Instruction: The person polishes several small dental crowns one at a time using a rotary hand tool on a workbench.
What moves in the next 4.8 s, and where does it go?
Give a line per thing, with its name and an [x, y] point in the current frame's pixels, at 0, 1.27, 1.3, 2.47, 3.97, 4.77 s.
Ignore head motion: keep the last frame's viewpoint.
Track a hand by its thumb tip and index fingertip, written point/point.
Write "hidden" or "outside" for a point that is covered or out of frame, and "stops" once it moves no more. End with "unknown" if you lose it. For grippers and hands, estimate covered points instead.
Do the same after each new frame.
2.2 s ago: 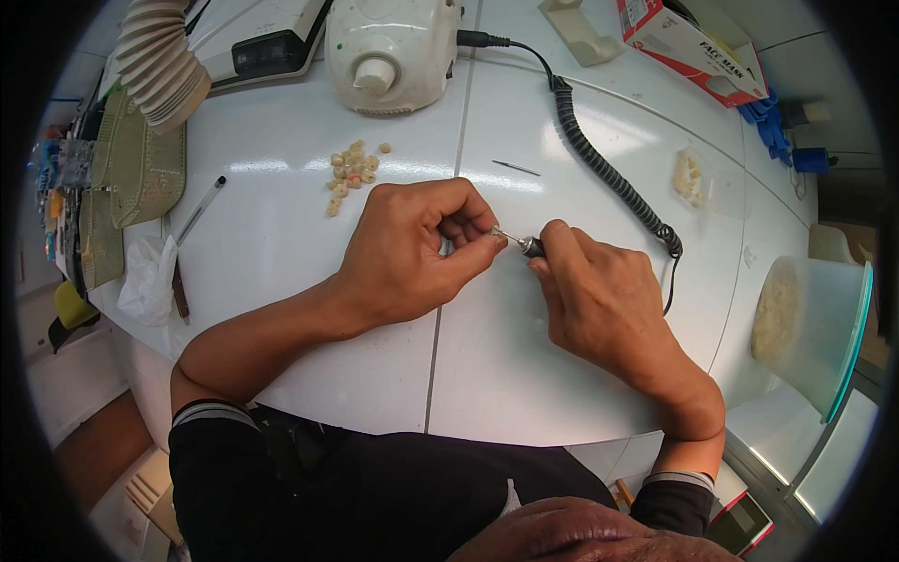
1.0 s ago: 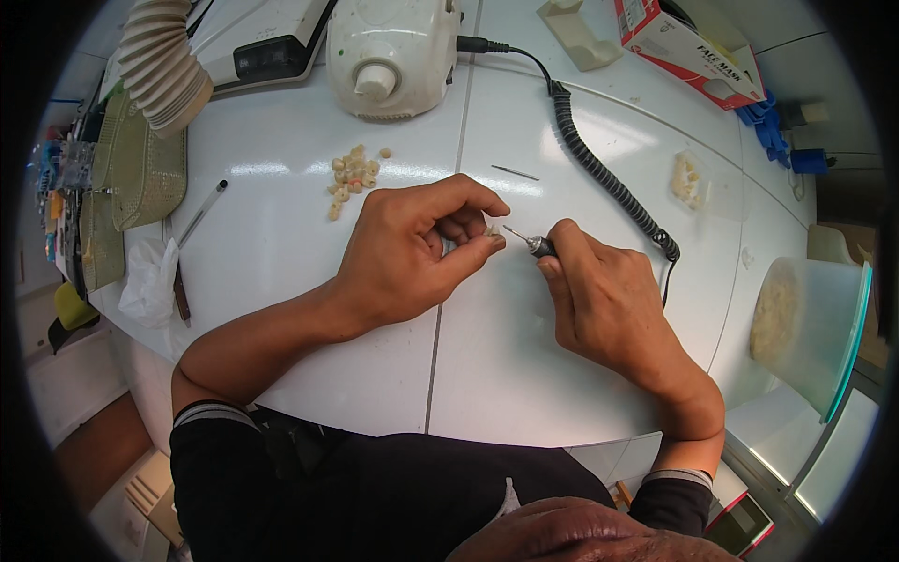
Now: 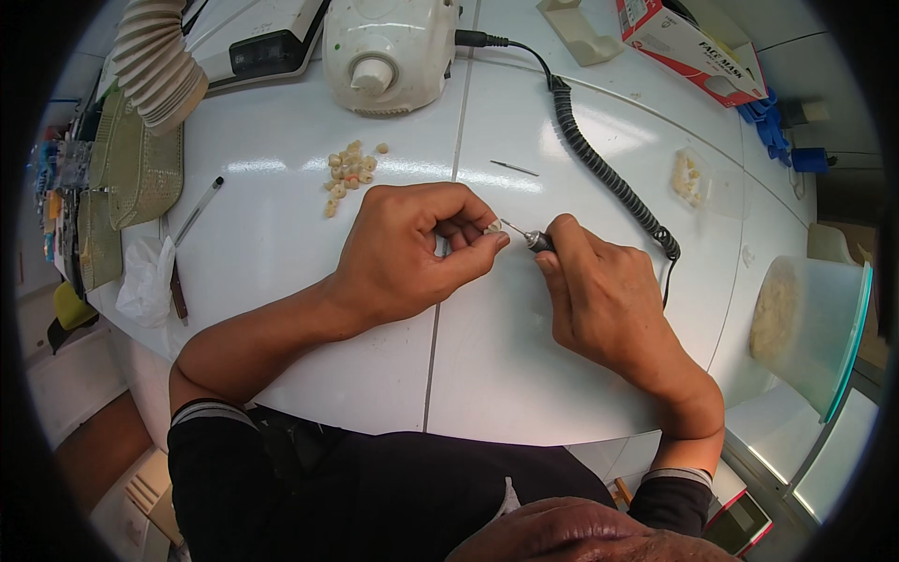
black and silver rotary handpiece: [539, 242] [531, 245] [532, 245] [530, 248] [566, 217] [548, 231]
small ivory dental crown: [494, 226] [493, 232] [493, 230] hidden [475, 203] [473, 214]
right hand: [540, 264]/[566, 258] [530, 266]/[558, 262] [530, 265]/[558, 261] [529, 267]/[557, 263] [551, 240]/[579, 215] [532, 252]/[568, 240]

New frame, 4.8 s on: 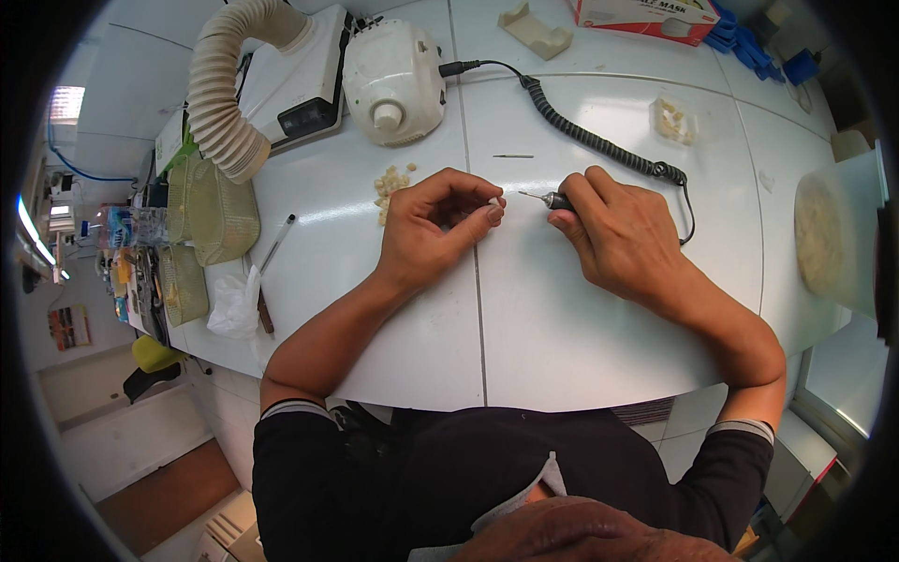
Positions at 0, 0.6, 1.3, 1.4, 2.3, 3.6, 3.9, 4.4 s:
black and silver rotary handpiece: [558, 201] [569, 195] [556, 214] [555, 218] [547, 213] hidden [546, 216] [548, 214]
small ivory dental crown: [494, 202] [499, 196] [514, 214] stops
left hand: [492, 213]/[493, 194] [492, 209]/[502, 186] [505, 226]/[507, 211] [503, 227]/[503, 214] [512, 223]/[506, 215] stops
right hand: [549, 221]/[577, 204] [559, 211]/[585, 203] [550, 230]/[580, 219] stops

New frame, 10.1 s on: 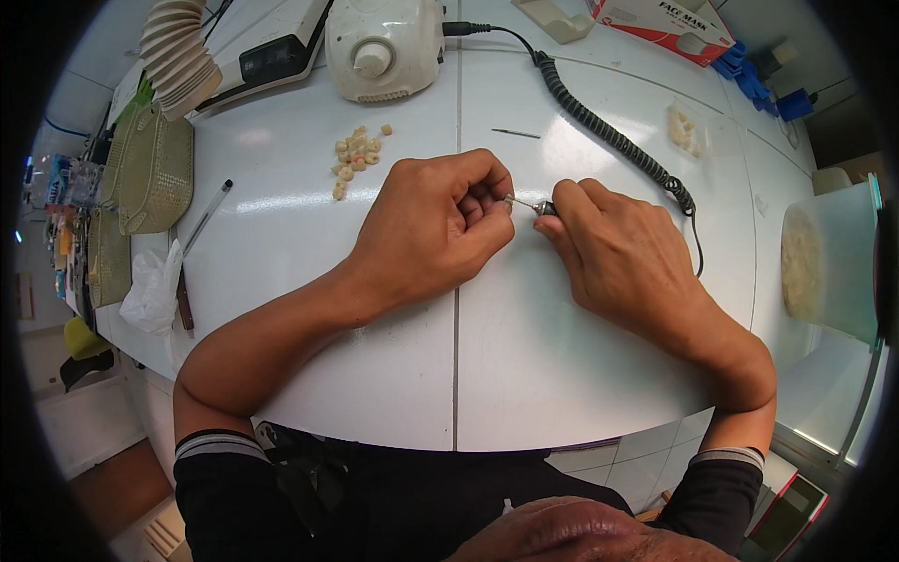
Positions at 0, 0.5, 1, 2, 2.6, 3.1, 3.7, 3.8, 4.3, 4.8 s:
black and silver rotary handpiece: [546, 208] [546, 209] hidden hidden [545, 210] [547, 208] [547, 208] [545, 205] [552, 203] [561, 197]

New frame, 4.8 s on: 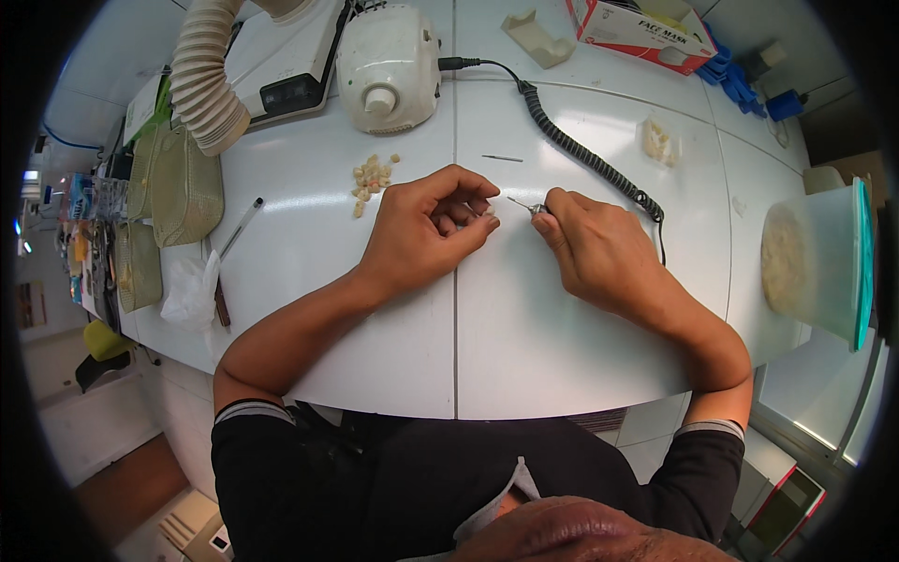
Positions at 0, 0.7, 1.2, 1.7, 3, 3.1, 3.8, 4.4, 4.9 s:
black and silver rotary handpiece: [541, 209] [531, 228] stops
left hand: [490, 224]/[484, 207] [500, 237]/[482, 221] stops
right hand: [536, 220]/[565, 226] [525, 244]/[556, 238] stops

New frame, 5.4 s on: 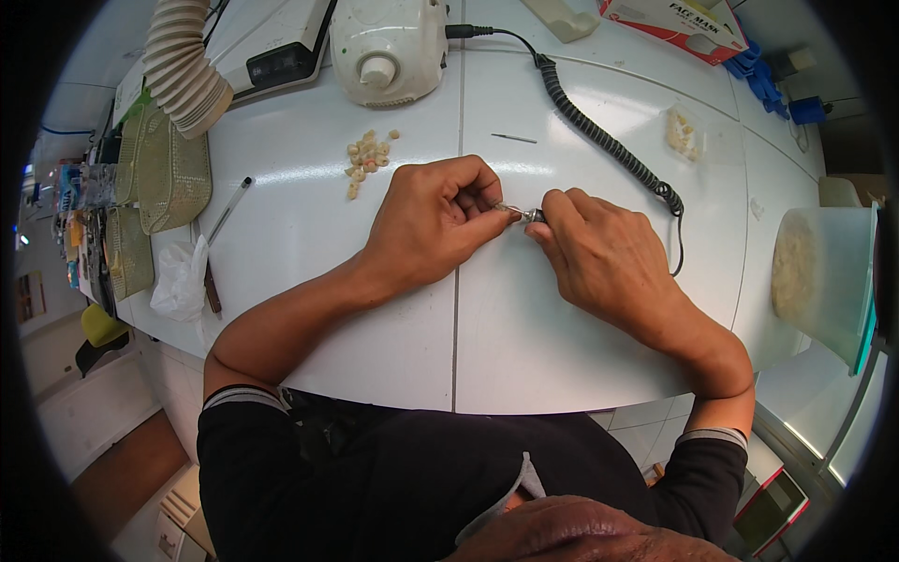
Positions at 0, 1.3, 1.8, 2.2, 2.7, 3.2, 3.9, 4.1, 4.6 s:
black and silver rotary handpiece: [535, 215] [541, 213] [536, 212] [534, 212] [534, 214] [534, 214] [551, 199] stops
small ivory dental crown: [500, 207] [501, 205] [501, 205] [499, 204] [499, 206] [497, 205] [499, 191] stops
left hand: [512, 218]/[491, 211] [516, 218]/[491, 209] [514, 216]/[491, 209] [510, 214]/[490, 210] [510, 216]/[489, 212] [508, 215]/[488, 211] [503, 206]/[501, 190] [498, 200]/[497, 178] [493, 209]/[495, 179]
right hand: [531, 230]/[567, 228] [535, 232]/[565, 220] [531, 231]/[563, 219] [529, 232]/[564, 221] [530, 233]/[562, 221] [529, 235]/[562, 223] [546, 212]/[571, 211] stops

